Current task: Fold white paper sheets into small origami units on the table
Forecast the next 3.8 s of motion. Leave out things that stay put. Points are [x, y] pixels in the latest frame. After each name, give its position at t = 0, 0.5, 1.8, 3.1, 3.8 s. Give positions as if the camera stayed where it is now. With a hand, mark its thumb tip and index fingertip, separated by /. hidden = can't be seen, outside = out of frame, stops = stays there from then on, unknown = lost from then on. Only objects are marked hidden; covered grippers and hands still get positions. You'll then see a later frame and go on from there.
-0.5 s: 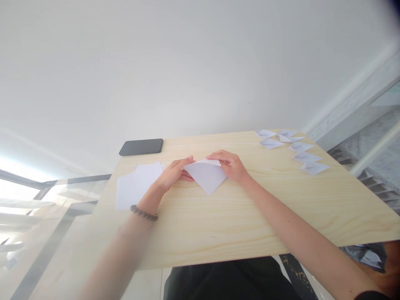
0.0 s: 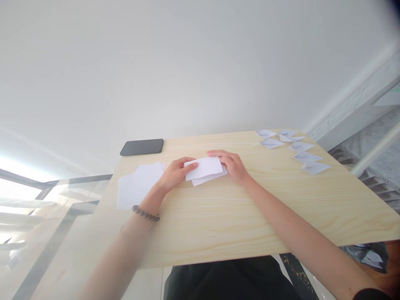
white paper sheet: [206, 170] [202, 170] [203, 171] [202, 172] [206, 180]
right hand: [220, 157]/[209, 157] [210, 163]/[208, 159] [210, 162]/[208, 161] [210, 165]/[208, 162] [208, 168]/[207, 170]

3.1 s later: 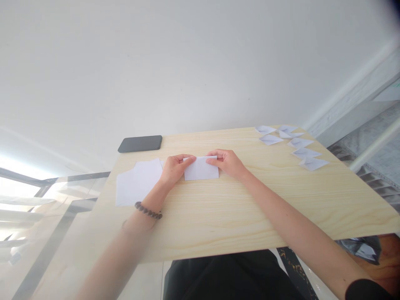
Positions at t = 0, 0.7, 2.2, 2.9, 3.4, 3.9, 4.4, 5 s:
white paper sheet: [201, 168] [204, 176] [205, 173] [208, 175] [217, 172] [214, 175] stops
left hand: [196, 158]/[195, 160] [202, 163]/[202, 165] [204, 162]/[202, 162] [204, 164]/[203, 164] [202, 166]/[200, 167] [206, 163]/[204, 163] [202, 167]/[201, 169] [204, 164]/[204, 165]
right hand: [209, 161]/[207, 159] [206, 165]/[206, 167] [209, 164]/[208, 166] [209, 163]/[205, 165] [217, 161]/[215, 165] [214, 163]/[212, 167] [216, 162]/[215, 167] [217, 164]/[215, 168]

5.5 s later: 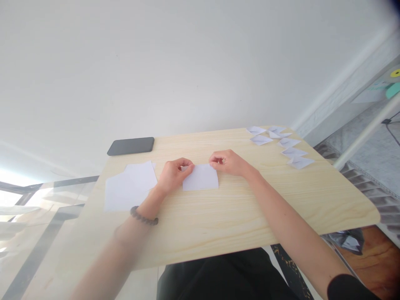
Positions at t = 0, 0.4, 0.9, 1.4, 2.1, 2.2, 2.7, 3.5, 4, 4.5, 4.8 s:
white paper sheet: [201, 177] [196, 173] [209, 174] [202, 180] [199, 172] [198, 170] [197, 173] [198, 173] [198, 173] [199, 173] [201, 173]
left hand: [194, 166]/[193, 169] [189, 163]/[187, 166] [194, 167]/[192, 170] [197, 167]/[197, 171] [192, 162]/[191, 166] [192, 164]/[192, 161] [193, 171]/[196, 167] stops
right hand: [214, 165]/[213, 168] [218, 158]/[216, 161] [211, 162]/[210, 166] [204, 167]/[202, 171] [208, 163]/[208, 165] [205, 164]/[208, 165] [206, 170]/[196, 164] [212, 169]/[200, 167] [215, 170]/[200, 167] [216, 169]/[204, 170] [217, 167]/[210, 172]

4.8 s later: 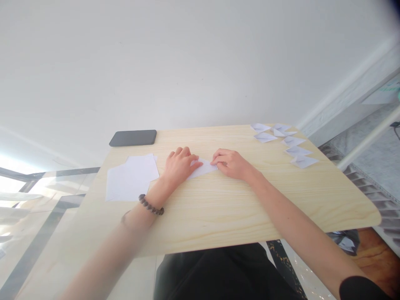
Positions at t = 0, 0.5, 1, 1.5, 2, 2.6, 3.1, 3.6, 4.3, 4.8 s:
white paper sheet: [202, 168] [203, 167] [202, 167] [198, 173] [200, 177] [200, 177] [199, 178] [201, 178] [204, 179] [204, 177]
left hand: [201, 163]/[197, 160] [201, 163]/[197, 159] [200, 164]/[198, 159] [200, 162]/[198, 163] [199, 165]/[199, 168] [201, 165]/[201, 169] [198, 166]/[197, 172] [201, 165]/[199, 171] [200, 166]/[199, 171] [197, 164]/[195, 170]
right hand: [219, 162]/[211, 167] [215, 160]/[205, 162] [219, 160]/[212, 163] [206, 163]/[203, 165] [209, 165]/[207, 168] [208, 166]/[208, 171] [217, 168]/[218, 172] [210, 166]/[213, 172] [214, 167]/[214, 172] [221, 164]/[218, 169]

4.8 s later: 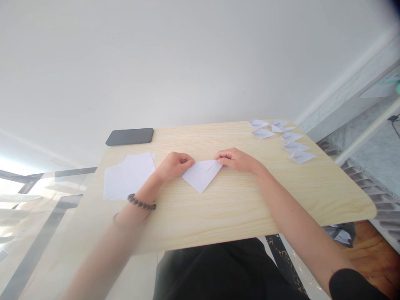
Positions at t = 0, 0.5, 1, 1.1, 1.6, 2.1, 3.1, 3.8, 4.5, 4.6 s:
white paper sheet: [202, 174] [202, 174] [202, 155] [201, 154] [203, 151] stops
left hand: [194, 162]/[193, 168] [193, 163]/[198, 163] [193, 162]/[197, 160] [194, 162]/[198, 161] [199, 169]/[203, 159] [203, 174]/[208, 159] [205, 175]/[208, 163] [206, 175]/[208, 164] [203, 175]/[206, 167] [202, 174]/[206, 167]
right hand: [219, 161]/[216, 166] [213, 160]/[213, 165] [208, 167]/[204, 162] [205, 170]/[201, 164] [210, 158]/[210, 161] [210, 154]/[213, 156] [211, 153]/[214, 155] [222, 155]/[215, 147] [210, 160]/[212, 151] [209, 161]/[212, 151]

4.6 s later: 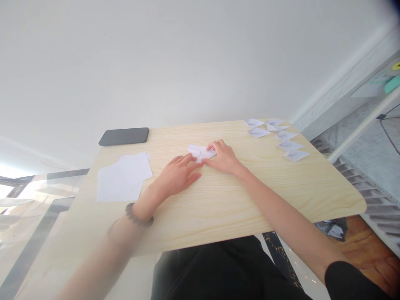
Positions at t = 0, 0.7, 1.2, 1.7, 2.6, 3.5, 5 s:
white paper sheet: [201, 152] [202, 153] [203, 153] [202, 153] [202, 152] [203, 155] [200, 160]
left hand: [199, 174]/[203, 166] [197, 174]/[203, 166] [196, 173]/[203, 167] [197, 172]/[202, 167] [198, 172]/[204, 167] [196, 170]/[205, 165] [196, 166]/[197, 151]
right hand: [206, 160]/[209, 150] [210, 158]/[209, 147] [217, 154]/[210, 147] [205, 161]/[207, 150] [210, 159]/[208, 149] [209, 154]/[208, 146] [204, 163]/[204, 158]

